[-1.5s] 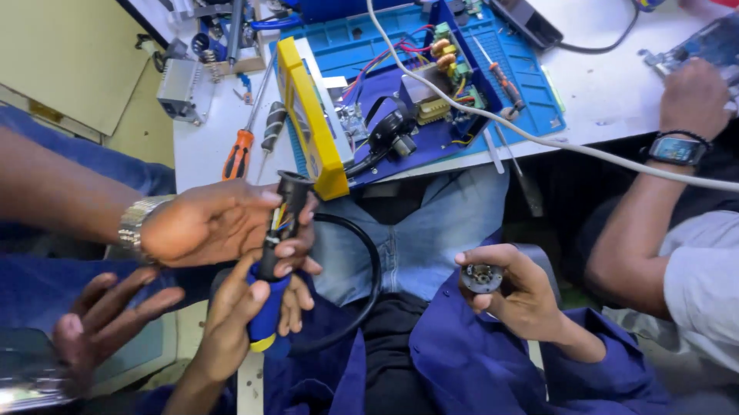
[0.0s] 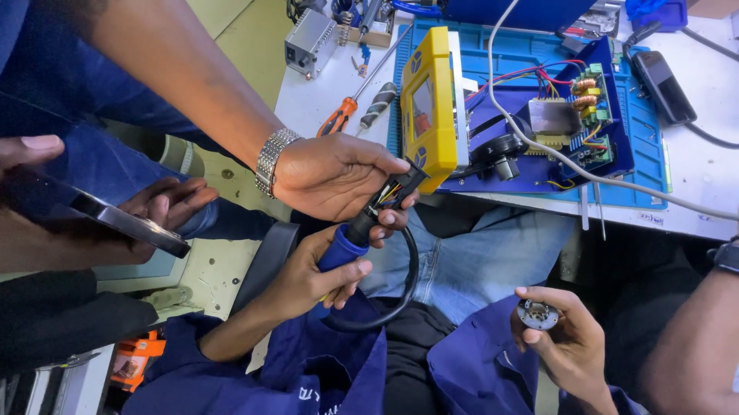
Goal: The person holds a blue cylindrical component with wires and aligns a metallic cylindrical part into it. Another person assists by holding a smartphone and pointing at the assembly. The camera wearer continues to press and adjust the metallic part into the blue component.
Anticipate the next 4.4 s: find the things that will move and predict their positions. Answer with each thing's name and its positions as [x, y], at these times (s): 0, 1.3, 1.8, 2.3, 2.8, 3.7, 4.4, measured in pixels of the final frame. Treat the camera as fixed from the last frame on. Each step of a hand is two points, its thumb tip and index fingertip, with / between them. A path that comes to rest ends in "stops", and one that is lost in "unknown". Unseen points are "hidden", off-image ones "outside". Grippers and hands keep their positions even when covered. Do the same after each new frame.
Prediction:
blue cylindrical handle with black wired socket: [352, 239] [346, 229] [343, 229] [344, 230] [343, 233] [335, 249] [316, 268]
left hand: [370, 264]/[373, 252] [359, 252]/[374, 232] [355, 247]/[373, 231] [356, 248]/[372, 227] [356, 251]/[371, 230] [354, 264]/[362, 222] [291, 144]/[339, 162]

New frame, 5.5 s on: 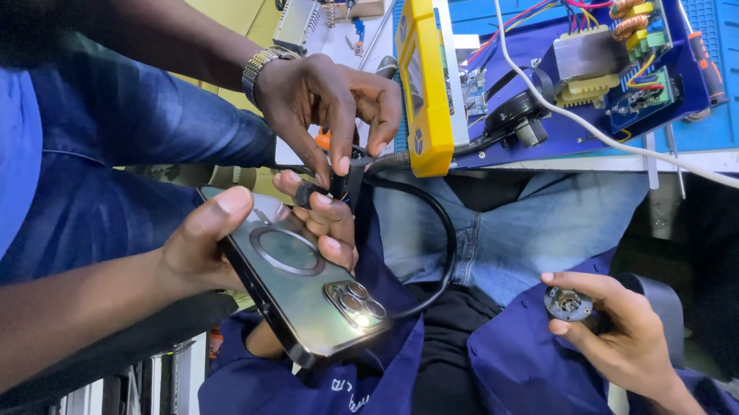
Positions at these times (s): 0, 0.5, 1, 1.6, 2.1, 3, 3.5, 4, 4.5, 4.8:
blue cylindrical handle with black wired socket: [352, 190] [352, 188] [343, 241] [322, 292] [336, 242] [329, 244] [341, 238] [386, 297] [420, 283] [409, 242]
metallic cylindrical heating element with pins: [568, 303] [570, 306] [573, 306] [578, 303] [584, 302] [576, 300] [575, 288] [561, 299] [547, 311] [550, 293]
left hand: [244, 190]/[279, 188] [253, 198]/[288, 201] [221, 169]/[307, 183] [268, 155]/[332, 177] [226, 147]/[342, 173] [226, 240]/[199, 206] [328, 239]/[352, 222] [396, 321]/[407, 285] [421, 297]/[434, 269] [399, 257]/[414, 232]
right hand: [551, 324]/[553, 277] [553, 327]/[555, 280] [555, 330]/[559, 281] [562, 326]/[564, 279] [566, 325]/[567, 277] [560, 324]/[561, 275] [552, 309]/[563, 255] [542, 315]/[548, 286] [543, 326]/[522, 286] [544, 308]/[525, 275]

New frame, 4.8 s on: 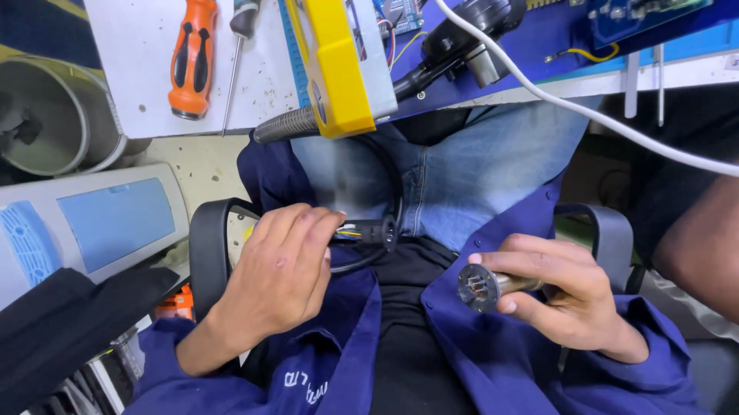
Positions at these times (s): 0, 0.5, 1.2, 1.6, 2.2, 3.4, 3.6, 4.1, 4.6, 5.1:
blue cylindrical handle with black wired socket: [337, 233] [333, 262] [341, 235] [341, 235] [340, 234] [334, 235] [334, 237] [331, 235] [332, 222] [318, 215]
metallic cylindrical heating element with pins: [506, 284] [472, 292] [467, 279] [459, 279] [457, 276] [460, 272] [458, 273] [463, 266] [483, 263] [484, 267]
left hand: [327, 254]/[342, 218] [369, 295]/[360, 254] [382, 265]/[378, 230] [385, 267]/[380, 231] [389, 267]/[379, 229] [386, 268]/[376, 229] [386, 269]/[376, 231] [387, 267]/[371, 225] [365, 245]/[377, 210] [354, 211]/[350, 196]
right hand: [499, 305]/[476, 259] [462, 308]/[451, 263] [443, 292]/[455, 256] [434, 289]/[447, 254] [431, 286]/[444, 253] [438, 283]/[448, 250] [435, 280]/[445, 252] [441, 279]/[451, 246] [461, 276]/[471, 243] [461, 280]/[471, 247]

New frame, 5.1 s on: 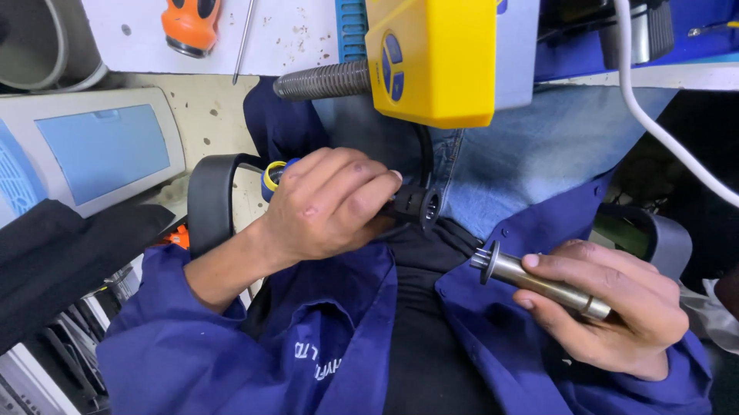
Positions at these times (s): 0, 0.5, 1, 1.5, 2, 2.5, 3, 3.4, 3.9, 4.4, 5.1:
blue cylindrical handle with black wired socket: [351, 195] [372, 236] [366, 232] [361, 228] [375, 230] [381, 231] [369, 232] [367, 228] [371, 230] stops
metallic cylindrical heating element with pins: [545, 285] [550, 299] [521, 295] [513, 293] [509, 297] [512, 299] [508, 281] [505, 278] [504, 274] [504, 279] [506, 266]
left hand: [395, 195]/[394, 177] [417, 231]/[427, 224] [415, 227]/[425, 220] [409, 227]/[423, 216] [415, 230]/[429, 219] [418, 233]/[438, 221] [411, 229]/[428, 216] [408, 223]/[427, 214] [412, 228]/[427, 212] [416, 237]/[427, 216] [438, 273]/[427, 223]
right hand: [513, 294]/[532, 258] [521, 311]/[540, 274] [491, 305]/[509, 267] [480, 296]/[502, 263] [477, 301]/[498, 271] [478, 303]/[499, 269] [478, 288]/[494, 256] [476, 288]/[493, 252] [472, 282]/[491, 252] [473, 290]/[492, 259] [477, 280]/[487, 255]

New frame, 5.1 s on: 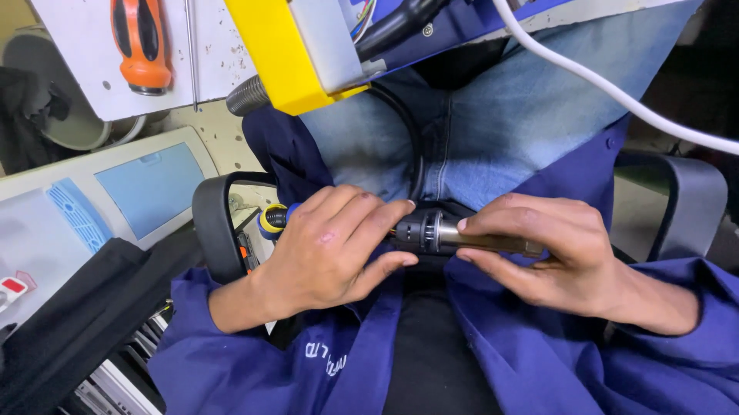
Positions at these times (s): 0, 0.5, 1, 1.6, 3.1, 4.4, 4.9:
blue cylindrical handle with black wired socket: [349, 226] [339, 228] [338, 230] [346, 228] [350, 221] [356, 211] [355, 208]
metallic cylindrical heating element with pins: [487, 240] [477, 246] [450, 257] [460, 263] [459, 284] [456, 258] [453, 279]
left hand: [417, 256]/[404, 207] [409, 248]/[408, 214] [396, 257]/[391, 227] [382, 251]/[383, 230] [395, 240]/[391, 228] [385, 238]/[387, 222] [389, 242]/[382, 230]
right hand: [460, 258]/[465, 231] [442, 259]/[441, 234] [431, 262]/[423, 238] [444, 278]/[439, 244] [442, 285]/[440, 252] [448, 275]/[460, 237] [446, 291]/[451, 260]

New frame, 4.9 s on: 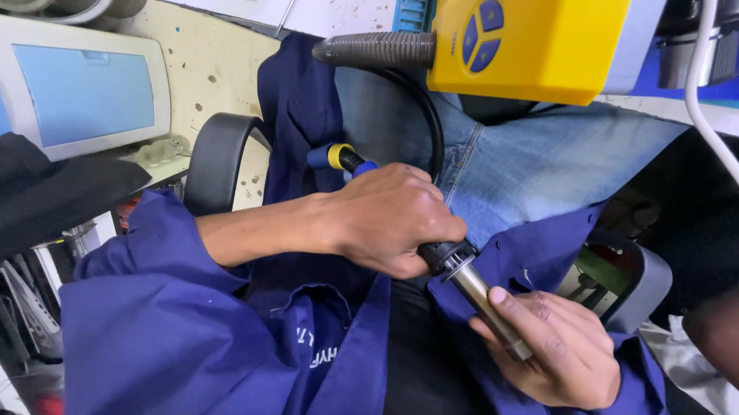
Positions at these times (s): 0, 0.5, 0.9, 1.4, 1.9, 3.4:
blue cylindrical handle with black wired socket: [400, 210] [395, 207] [392, 210] [383, 208] [381, 218] [376, 241]
metallic cylindrical heating element with pins: [490, 309] [490, 301] [497, 293] [489, 277] [497, 297] [512, 310]
left hand: [424, 254]/[423, 241] [425, 248]/[427, 234] [437, 240]/[432, 236] [426, 230]/[426, 232] [448, 299]/[427, 248] [437, 286]/[408, 251]
right hand: [471, 317]/[500, 291] [475, 304]/[495, 284] [466, 288]/[487, 271] [457, 282]/[480, 251] [469, 299]/[486, 264] [488, 306]/[493, 270]

